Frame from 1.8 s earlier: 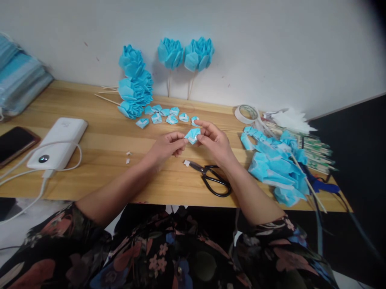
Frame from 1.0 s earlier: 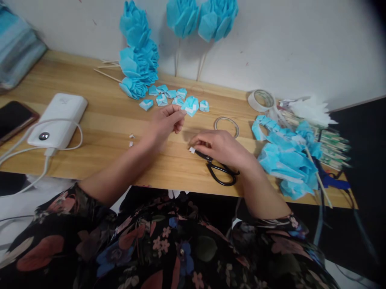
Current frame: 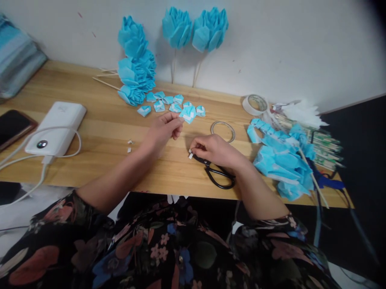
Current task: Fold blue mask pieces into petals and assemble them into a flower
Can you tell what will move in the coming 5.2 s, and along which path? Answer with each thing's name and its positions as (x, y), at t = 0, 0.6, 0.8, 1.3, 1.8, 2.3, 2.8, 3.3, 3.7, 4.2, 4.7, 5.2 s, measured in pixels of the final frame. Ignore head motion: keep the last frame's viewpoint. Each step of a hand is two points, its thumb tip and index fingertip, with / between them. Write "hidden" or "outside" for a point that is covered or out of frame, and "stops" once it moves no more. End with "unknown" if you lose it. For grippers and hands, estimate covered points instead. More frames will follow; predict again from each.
folded blue mask petal: (188, 114) (196, 127) (199, 132) (198, 135) (196, 135) (195, 134) (197, 135) (196, 134) (197, 133) (202, 126) (203, 129) (199, 131)
small white piece of tape backing: (190, 151) (194, 143) (196, 141) (200, 133) (197, 134) hidden hidden hidden hidden hidden hidden hidden
left hand: (184, 120)/(179, 124) (191, 130)/(187, 134) (193, 134)/(189, 137) (193, 137)/(190, 140) (193, 137)/(190, 139) (193, 134)/(190, 137) (194, 136)/(190, 138) (195, 136)/(190, 138) (195, 134)/(191, 136) (198, 130)/(194, 132) (196, 130)/(193, 132) (197, 135)/(192, 136)
right hand: (195, 150)/(193, 153) (212, 120)/(205, 120) (209, 126)/(202, 125) (205, 133)/(198, 133) (203, 133)/(195, 135) (206, 132)/(195, 133) (204, 130)/(200, 132) (203, 132)/(198, 134) (210, 133)/(201, 131) (208, 124)/(203, 109) (201, 132)/(199, 109) (195, 136)/(194, 114)

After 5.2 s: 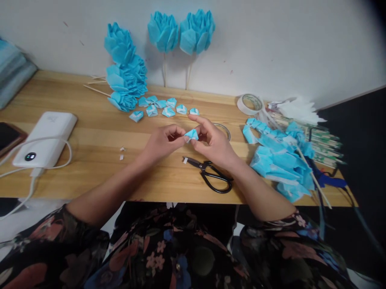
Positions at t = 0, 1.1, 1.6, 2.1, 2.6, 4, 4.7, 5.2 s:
folded blue mask petal: (192, 135) (191, 133) (192, 140) (192, 139) (189, 129) (182, 135) (185, 132) (187, 134)
left hand: (190, 139)/(185, 140) (188, 135)/(182, 138) (191, 142)/(185, 143) (191, 140)/(183, 142) (186, 133)/(180, 136) (183, 127)/(178, 132) (184, 126)/(180, 129) (185, 129)/(181, 131)
right hand: (188, 140)/(186, 117) (194, 137)/(187, 119) (192, 135)/(188, 120) (193, 133)/(190, 121) (199, 124)/(192, 119) (189, 143)/(185, 139) (184, 142)/(181, 125) (186, 143)/(181, 126)

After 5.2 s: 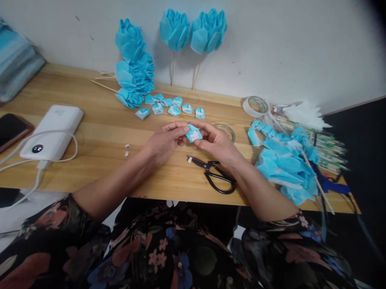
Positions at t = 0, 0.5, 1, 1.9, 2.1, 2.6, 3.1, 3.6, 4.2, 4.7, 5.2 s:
folded blue mask petal: (194, 133) (195, 133) (192, 130) (194, 132) (194, 133) (193, 137) (201, 131) (199, 128) (199, 128) (195, 132) (193, 129)
left hand: (193, 128)/(188, 130) (191, 128)/(188, 129) (188, 125)/(185, 127) (190, 127)/(187, 129) (190, 127)/(187, 129) (197, 131)/(191, 135) (198, 134)/(194, 138) (196, 134)/(190, 141) (194, 130)/(189, 135) (195, 134)/(191, 134) (190, 131)/(186, 134)
right hand: (192, 143)/(187, 125) (194, 142)/(188, 124) (192, 139)/(189, 123) (193, 140)/(189, 123) (193, 142)/(188, 124) (201, 132)/(196, 120) (206, 126)/(202, 115) (206, 125)/(200, 117) (202, 133)/(198, 117) (198, 137)/(194, 119) (204, 132)/(200, 121)

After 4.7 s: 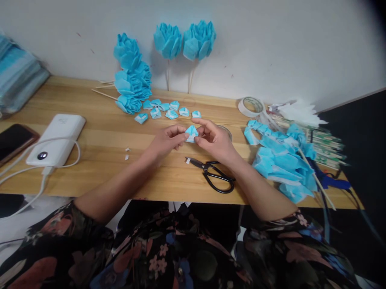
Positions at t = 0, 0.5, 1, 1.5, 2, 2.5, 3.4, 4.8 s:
folded blue mask petal: (191, 134) (190, 131) (192, 131) (192, 133) (192, 132) (191, 130) (192, 132) (181, 129)
left hand: (191, 136)/(188, 136) (186, 133)/(183, 136) (190, 136)/(187, 138) (192, 137)/(188, 140) (191, 136)/(188, 139) (189, 133)/(184, 137) (191, 135)/(188, 138) (182, 123)/(176, 131)
right hand: (195, 139)/(190, 122) (200, 133)/(196, 123) (195, 138)/(196, 143) (196, 139)/(197, 144) (197, 138)/(197, 144) (199, 138)/(199, 144) (199, 138)/(198, 142) (145, 107)/(137, 101)

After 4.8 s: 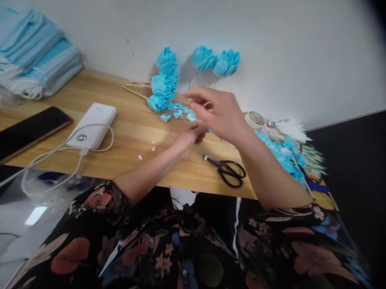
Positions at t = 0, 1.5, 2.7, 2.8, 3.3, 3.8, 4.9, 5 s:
folded blue mask petal: (207, 129) (212, 123) (214, 127) (213, 127) (214, 127) (216, 124) stops
left hand: (207, 125)/(204, 130) (208, 129)/(204, 132) (212, 133)/(209, 135) (212, 133)/(209, 135) (213, 133)/(209, 136) (214, 130)/(207, 134) (210, 127)/(206, 130) (214, 132)/(210, 135)
right hand: (191, 107)/(182, 102) (224, 129)/(221, 124) (217, 134)/(215, 137) (217, 134)/(214, 138) (217, 134)/(215, 139) (227, 129)/(222, 130) (220, 132)/(221, 137) (219, 132)/(220, 137)

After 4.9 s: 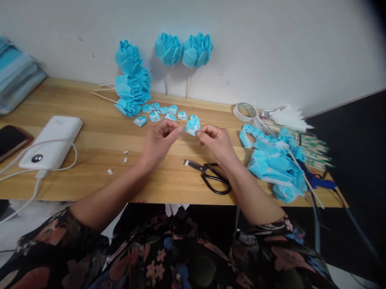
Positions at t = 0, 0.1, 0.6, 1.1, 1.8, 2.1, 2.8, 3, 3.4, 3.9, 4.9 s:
left hand: (182, 129)/(178, 133) (187, 134)/(184, 138) (185, 137)/(185, 136) (186, 136)/(185, 137) (182, 136)/(184, 138) (185, 137)/(184, 138) (183, 136)/(184, 138) (184, 137)/(186, 138) (183, 137)/(185, 138) (179, 134)/(180, 137) (121, 146)/(123, 150)

